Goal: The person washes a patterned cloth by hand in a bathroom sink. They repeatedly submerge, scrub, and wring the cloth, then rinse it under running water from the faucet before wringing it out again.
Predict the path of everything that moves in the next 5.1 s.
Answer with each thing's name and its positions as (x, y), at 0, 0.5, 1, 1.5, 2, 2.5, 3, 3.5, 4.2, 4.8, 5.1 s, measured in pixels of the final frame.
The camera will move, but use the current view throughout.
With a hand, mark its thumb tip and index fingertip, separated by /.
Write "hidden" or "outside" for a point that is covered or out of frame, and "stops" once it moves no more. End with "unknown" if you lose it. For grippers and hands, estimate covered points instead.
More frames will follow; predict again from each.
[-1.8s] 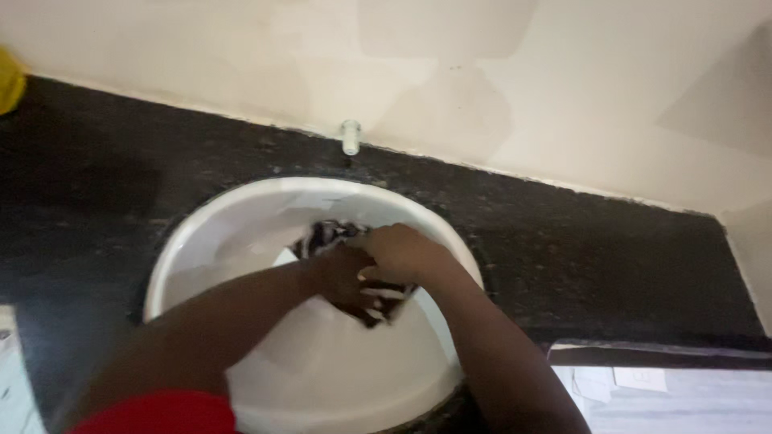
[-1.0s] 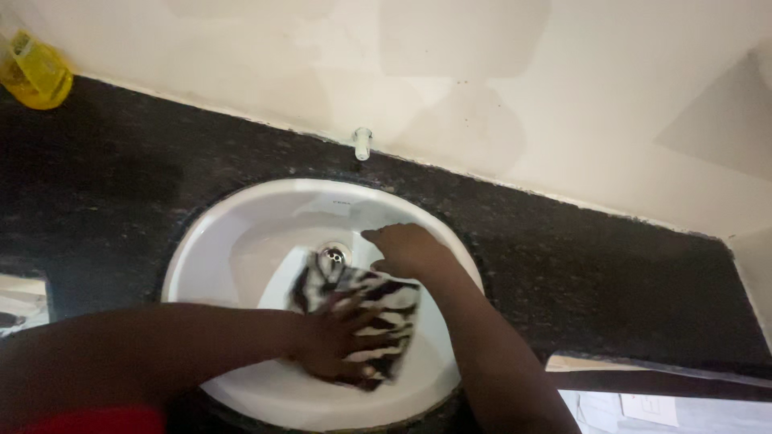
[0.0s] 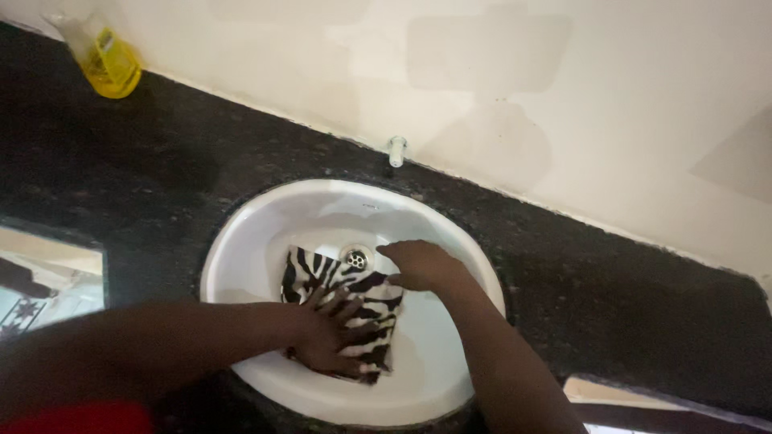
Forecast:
zebra-striped cloth: (343, 313) (346, 313) (315, 304) (316, 316) (373, 287) (303, 322) (349, 284) (301, 327) (353, 307) (305, 290) (322, 285)
left hand: (368, 371)/(379, 326) (338, 326)/(349, 277) (321, 292)/(326, 282) (330, 274)/(322, 253) (337, 256)/(336, 240) (348, 280)/(351, 270) (333, 289)/(336, 278) (345, 283)/(346, 278) (328, 330)/(362, 302) (331, 266)/(327, 265) (354, 260)/(361, 251)
right hand: (391, 283)/(380, 248) (365, 345)/(360, 274) (309, 343)/(320, 284) (274, 344)/(268, 294) (347, 313)/(340, 270) (276, 346)/(261, 313) (316, 312)/(319, 287) (272, 360)/(259, 322) (331, 348)/(336, 323) (273, 317)/(268, 292) (305, 326)/(294, 302)

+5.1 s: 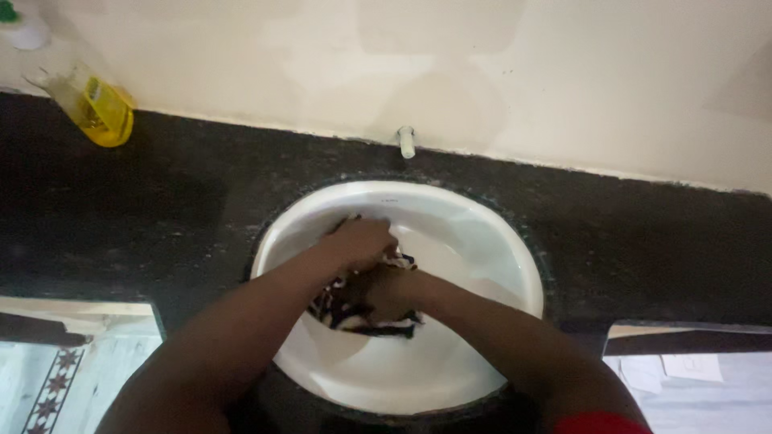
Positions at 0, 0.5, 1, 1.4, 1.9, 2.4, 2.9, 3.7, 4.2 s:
zebra-striped cloth: (363, 282) (360, 291) (431, 279) (344, 279) (430, 315) (364, 266) (383, 332) (365, 279) (403, 291)
left hand: (389, 253)/(393, 244) (377, 329)/(392, 290) (445, 303)/(454, 274) (368, 313)/(376, 269) (448, 353)/(467, 318) (378, 292)/(397, 253) (414, 381)/(415, 326) (374, 323)/(394, 263) (412, 335)/(428, 294)
right hand: (355, 325)/(339, 303) (420, 277)/(403, 242) (433, 272)/(417, 235) (429, 269)/(413, 232) (435, 266)/(416, 232) (435, 266)/(420, 231) (434, 265)/(418, 229) (436, 281)/(417, 245) (424, 291)/(403, 256)

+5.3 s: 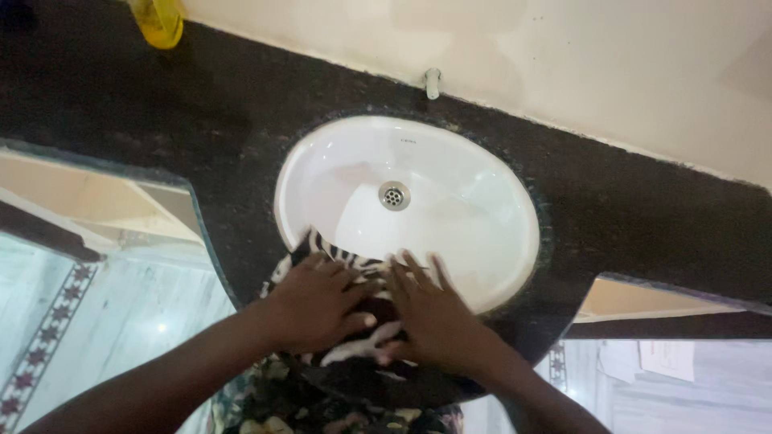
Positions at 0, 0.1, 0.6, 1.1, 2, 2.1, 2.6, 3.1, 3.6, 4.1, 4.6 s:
zebra-striped cloth: (341, 301) (350, 299) (446, 333) (316, 268) (433, 299) (455, 291) (500, 231) (443, 283) (386, 231) (399, 206) (398, 212)
left hand: (368, 319)/(373, 281) (370, 305)/(370, 262) (452, 364)/(449, 306) (311, 281)/(295, 274) (447, 320)/(437, 280) (473, 313)/(458, 274) (520, 257)/(507, 221) (446, 321)/(456, 293) (387, 264)/(391, 232) (399, 233)/(401, 196) (395, 237)/(401, 202)
right hand: (378, 357)/(389, 272) (358, 348)/(369, 267) (446, 380)/(461, 307) (316, 301)/(318, 281) (447, 343)/(442, 282) (473, 333)/(468, 272) (510, 260)/(513, 205) (456, 303)/(450, 284) (393, 274)/(394, 221) (401, 245)/(406, 195) (404, 249)/(407, 201)

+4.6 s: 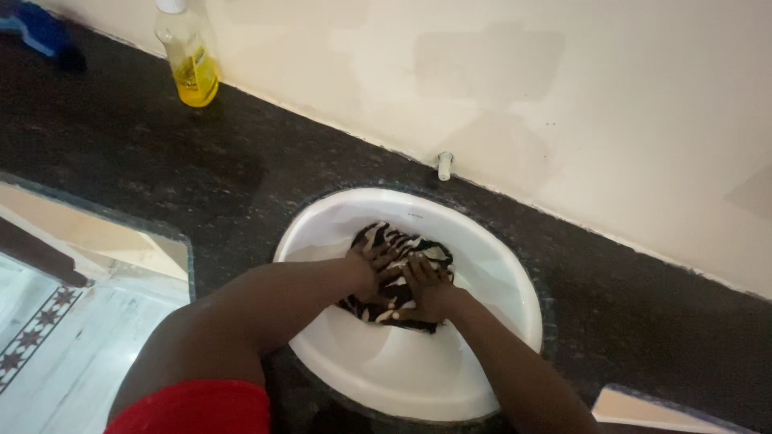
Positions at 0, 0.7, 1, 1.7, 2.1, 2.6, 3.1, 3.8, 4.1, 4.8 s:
zebra-striped cloth: (396, 277) (362, 343) (355, 410) (276, 312) (313, 374) (474, 372) (461, 260) (351, 312) (356, 299) (393, 308)
left hand: (389, 305)/(399, 268) (360, 384)/(367, 346) outside/(375, 381) (340, 327)/(304, 319) (361, 400)/(353, 353) (495, 395)/(512, 348) (435, 269)/(471, 262) (359, 336)/(361, 314) (363, 345)/(367, 290) (391, 353)/(402, 303)
right hand: (397, 318)/(406, 267) (361, 385)/(354, 346) (397, 429)/(388, 381) (276, 363)/(310, 349) outside/(346, 379) (485, 429)/(510, 358) (468, 334)/(479, 274) (402, 300)/(403, 293) (368, 338)/(363, 284) (421, 333)/(413, 305)

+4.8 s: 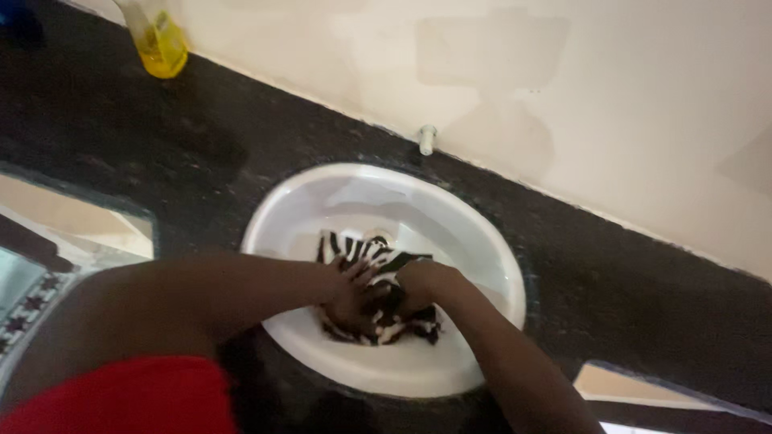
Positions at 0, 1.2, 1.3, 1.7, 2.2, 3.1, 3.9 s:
zebra-striped cloth: (376, 291) (340, 297) (370, 320) (416, 284) (362, 305) (383, 295) (367, 259)
left hand: (373, 336)/(386, 287) (343, 329)/(364, 316) (371, 355)/(394, 347) (411, 308)/(441, 299) (361, 340)/(382, 324) (373, 244)/(366, 237) (369, 245)/(382, 229)
right hand: (404, 315)/(397, 288) (421, 267)/(417, 235) (422, 268)/(419, 235) (427, 265)/(422, 233) (422, 263)/(422, 228) (393, 278)/(385, 255) (361, 282)/(346, 255)

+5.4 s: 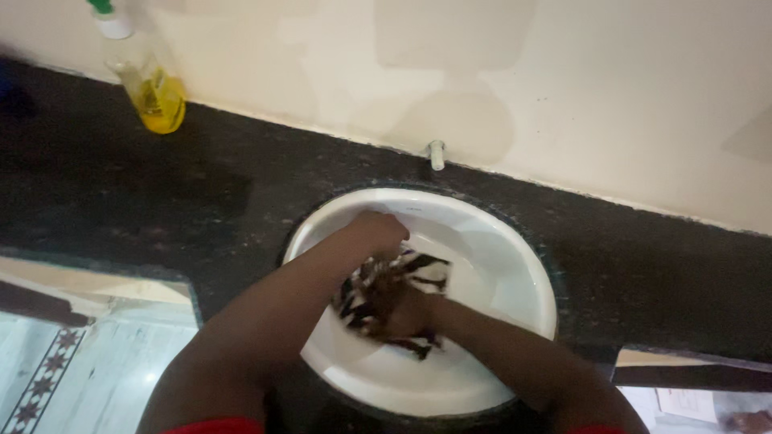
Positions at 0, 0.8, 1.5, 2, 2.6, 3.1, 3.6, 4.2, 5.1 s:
zebra-striped cloth: (390, 298) (402, 280) (401, 287) (402, 283) (464, 308) (370, 271) (458, 305) (377, 289) (411, 337)
left hand: (393, 253)/(405, 241) (398, 257)/(396, 253) (363, 274)/(363, 264) (422, 301)/(441, 273) (483, 344)/(503, 314) (391, 299)/(405, 272) (475, 342)/(492, 307) (409, 317)/(414, 285) (455, 370)/(446, 335)
right hand: (361, 334)/(355, 278) (409, 312)/(402, 254) (458, 300)/(459, 279) (469, 234)/(465, 214) (468, 235)/(464, 226) (464, 247)/(459, 227) (454, 261)/(446, 236) (453, 265)/(444, 235) (454, 242)/(447, 217)

